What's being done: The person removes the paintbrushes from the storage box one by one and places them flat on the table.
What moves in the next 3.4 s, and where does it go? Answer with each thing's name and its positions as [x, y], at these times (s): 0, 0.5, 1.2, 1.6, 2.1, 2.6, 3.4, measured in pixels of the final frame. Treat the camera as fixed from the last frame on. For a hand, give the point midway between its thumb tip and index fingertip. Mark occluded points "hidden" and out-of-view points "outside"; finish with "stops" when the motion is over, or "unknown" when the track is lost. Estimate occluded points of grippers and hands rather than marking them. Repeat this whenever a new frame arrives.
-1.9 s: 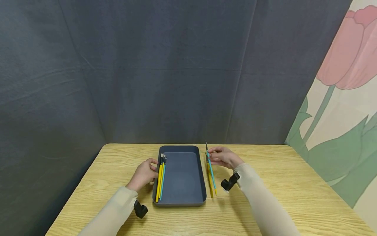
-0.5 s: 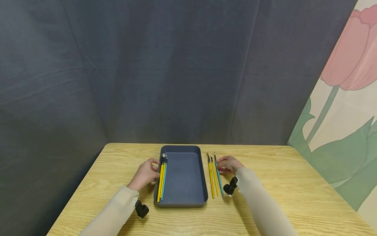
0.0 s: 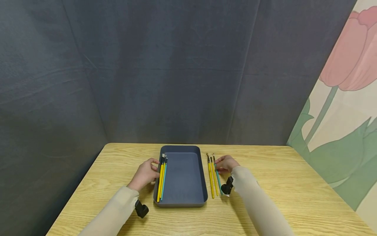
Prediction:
right hand: [219, 166] [219, 167] [219, 167] [220, 167] [220, 161] [206, 153] [177, 159]

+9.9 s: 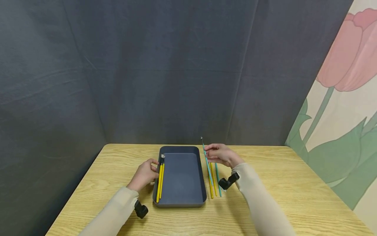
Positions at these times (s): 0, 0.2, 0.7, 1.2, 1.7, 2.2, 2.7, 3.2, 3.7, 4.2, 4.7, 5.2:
thin teal paintbrush: [207, 161] [213, 162] [222, 168] [224, 172] [222, 174] [222, 174] [220, 174] [221, 175] [220, 176] [219, 181] stops
right hand: [210, 153] [216, 154] [225, 158] [226, 164] [225, 166] [224, 167] [223, 168] [223, 168] [224, 168] [222, 161] [210, 153] [190, 156]

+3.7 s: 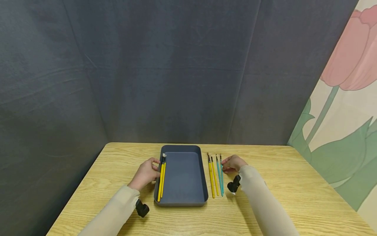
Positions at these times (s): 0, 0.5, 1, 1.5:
right hand: [226, 168] [224, 160] [212, 152] [191, 155]

